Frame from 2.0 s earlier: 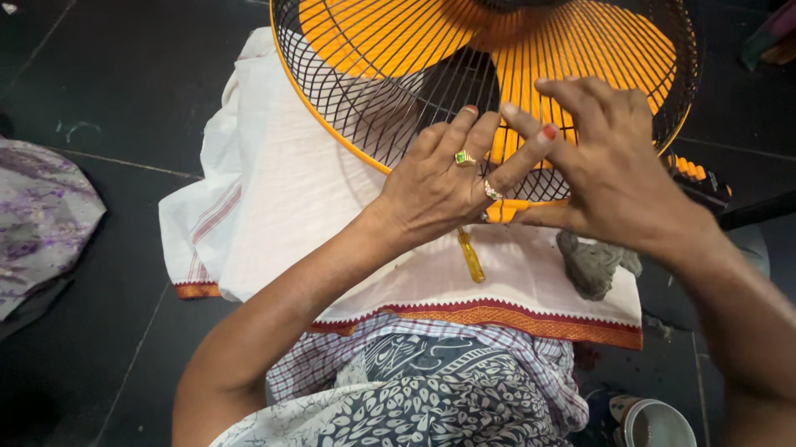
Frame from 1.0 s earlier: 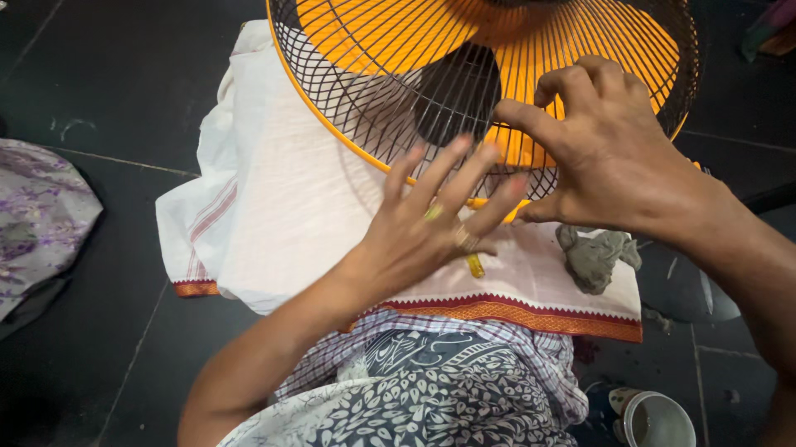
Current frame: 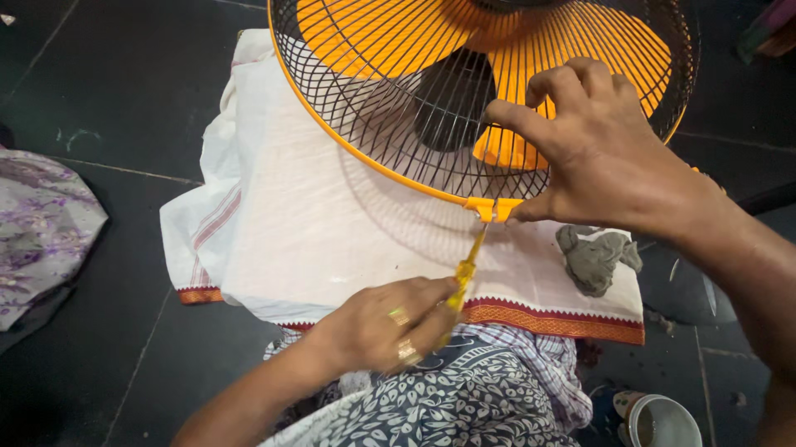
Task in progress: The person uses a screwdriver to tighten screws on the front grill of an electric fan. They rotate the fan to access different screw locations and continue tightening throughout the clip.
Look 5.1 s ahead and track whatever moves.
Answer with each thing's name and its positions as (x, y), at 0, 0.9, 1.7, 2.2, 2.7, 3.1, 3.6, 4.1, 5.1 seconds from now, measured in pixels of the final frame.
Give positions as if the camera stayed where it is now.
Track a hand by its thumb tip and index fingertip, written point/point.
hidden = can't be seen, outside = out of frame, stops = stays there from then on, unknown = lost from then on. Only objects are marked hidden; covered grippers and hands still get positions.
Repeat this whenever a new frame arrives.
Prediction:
yellow screwdriver: (464, 273) (386, 238) (390, 228) (381, 227) (381, 224) (387, 218) stops
orange and black electric fan: (483, 71) (467, 74) stops
left hand: (444, 318)/(444, 303) (348, 260)/(332, 246) (353, 245)/(349, 227) (345, 243)/(337, 224) (344, 239)/(337, 220) (351, 226)/(349, 209) (353, 206)/(352, 198) (357, 235)/(354, 217) (362, 217)/(353, 219)

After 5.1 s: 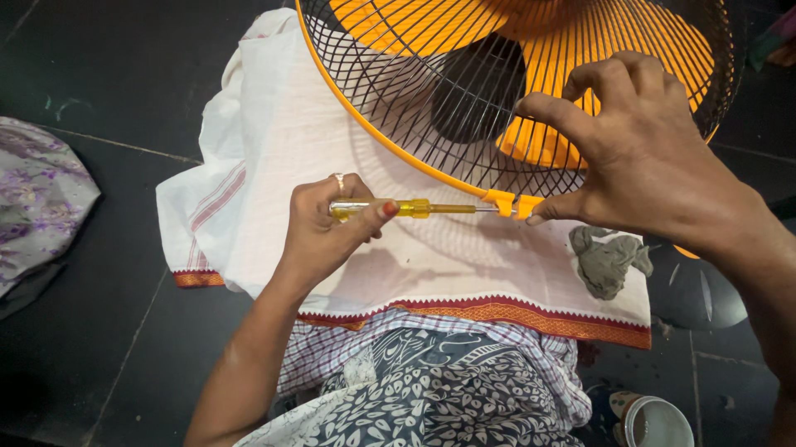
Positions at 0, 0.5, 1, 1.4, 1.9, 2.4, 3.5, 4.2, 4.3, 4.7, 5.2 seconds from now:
left hand: (390, 207)/(379, 209) (395, 204)/(383, 192) (391, 205)/(382, 207) (393, 217)/(377, 199) (398, 213)/(376, 199) (393, 212)/(375, 194) (394, 214)/(384, 206) (380, 200)/(380, 171) (382, 210)/(374, 164) (373, 190)/(375, 179) (368, 191)/(368, 153)

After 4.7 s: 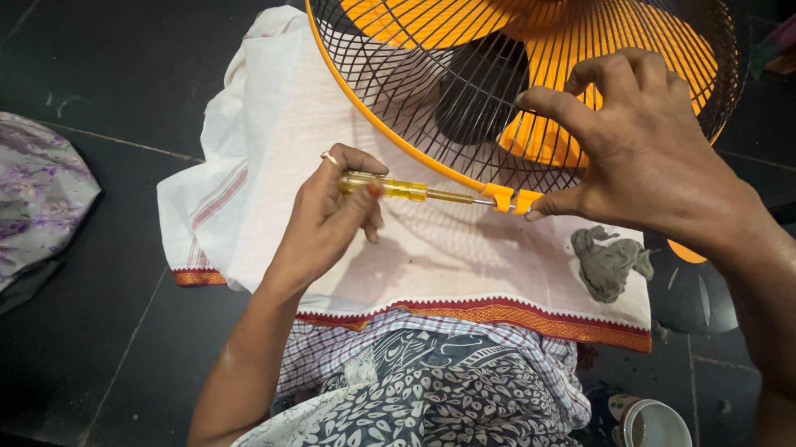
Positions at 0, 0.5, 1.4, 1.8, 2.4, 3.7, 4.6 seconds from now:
left hand: (378, 185)/(379, 174) (373, 184)/(373, 148) (370, 189)/(374, 176) (379, 197)/(383, 173) (385, 199)/(388, 143) (380, 186)/(375, 143) (378, 184)/(385, 175)

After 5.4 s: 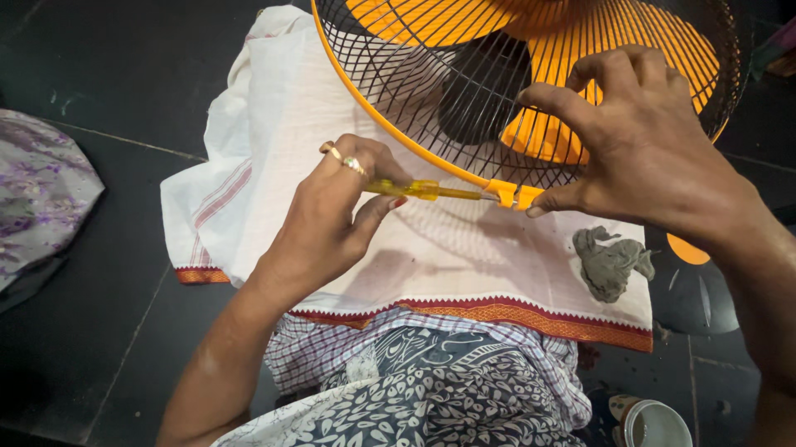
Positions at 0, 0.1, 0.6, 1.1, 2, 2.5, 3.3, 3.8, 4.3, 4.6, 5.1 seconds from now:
yellow screwdriver: (419, 190) (420, 188) (420, 195) (419, 192) (417, 194) (418, 193) (419, 192) (427, 187) (442, 192) (447, 195) (419, 186)
left hand: (398, 201)/(389, 174) (397, 196)/(381, 174) (400, 203)/(393, 172) (395, 201)/(392, 177) (402, 204)/(396, 173) (407, 209)/(398, 179) (411, 198)/(404, 187) (416, 190)/(434, 171) (421, 205)/(445, 180) (413, 208)/(436, 188) (430, 199)/(443, 188)

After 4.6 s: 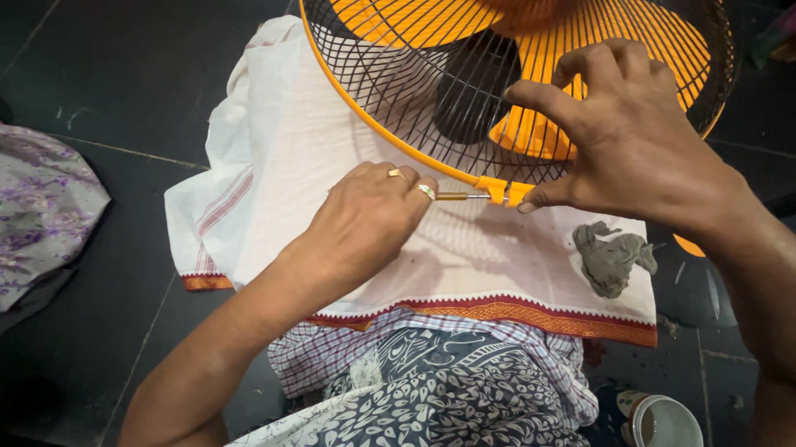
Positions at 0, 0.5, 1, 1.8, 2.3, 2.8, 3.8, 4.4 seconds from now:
yellow screwdriver: (440, 196) (412, 188) (408, 191) (408, 198) (436, 216) (438, 213) (442, 237) (428, 230)
left hand: (407, 210)/(429, 190) (423, 201)/(436, 189) (436, 210)/(442, 196) (450, 205)/(452, 191) (460, 214)/(455, 191) (475, 208)/(467, 187) (471, 216)/(462, 183) (457, 227)/(462, 197)
right hand: (534, 210)/(515, 97) (533, 211)/(514, 98) (534, 210)/(513, 99) (528, 209)/(510, 98) (525, 207)/(505, 95) (526, 203)/(501, 92) (511, 199)/(489, 91) (516, 206)/(493, 117)

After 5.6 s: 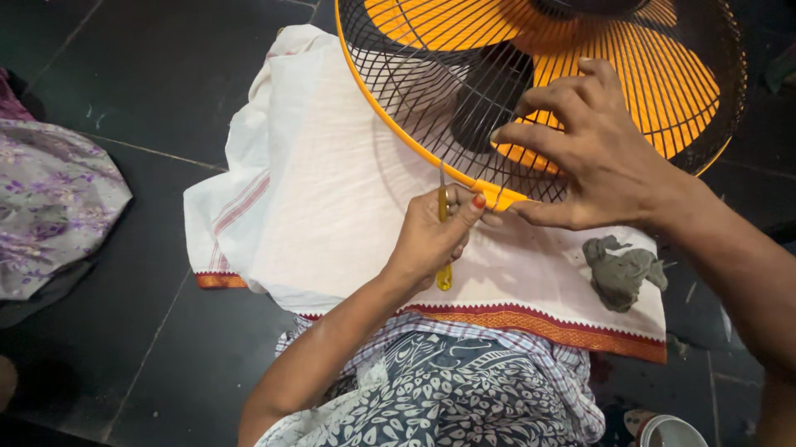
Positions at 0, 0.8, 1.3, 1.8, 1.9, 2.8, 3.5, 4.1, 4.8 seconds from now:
yellow screwdriver: (444, 227) (439, 234) (435, 228) (420, 227) (419, 223) (428, 208) (432, 214) (417, 212) (429, 212)
orange and black electric fan: (541, 72) (541, 73) (538, 74) (530, 86) (529, 86) (528, 88) (525, 92) (512, 107) (516, 106)
left hand: (479, 197)/(485, 209) (476, 221)/(484, 219) (410, 256)/(446, 212) (407, 247)/(429, 215) (406, 239)/(432, 212) (385, 212)/(425, 196) (413, 220)/(429, 200) (395, 217)/(409, 198) (407, 215)/(418, 196)
right hand: (522, 212)/(504, 139) (523, 212)/(512, 150) (526, 214)/(515, 151) (529, 220)/(518, 154) (529, 220)/(519, 154) (528, 221)/(518, 159) (530, 223)/(519, 159) (544, 224)/(539, 166) (536, 225)/(525, 167)

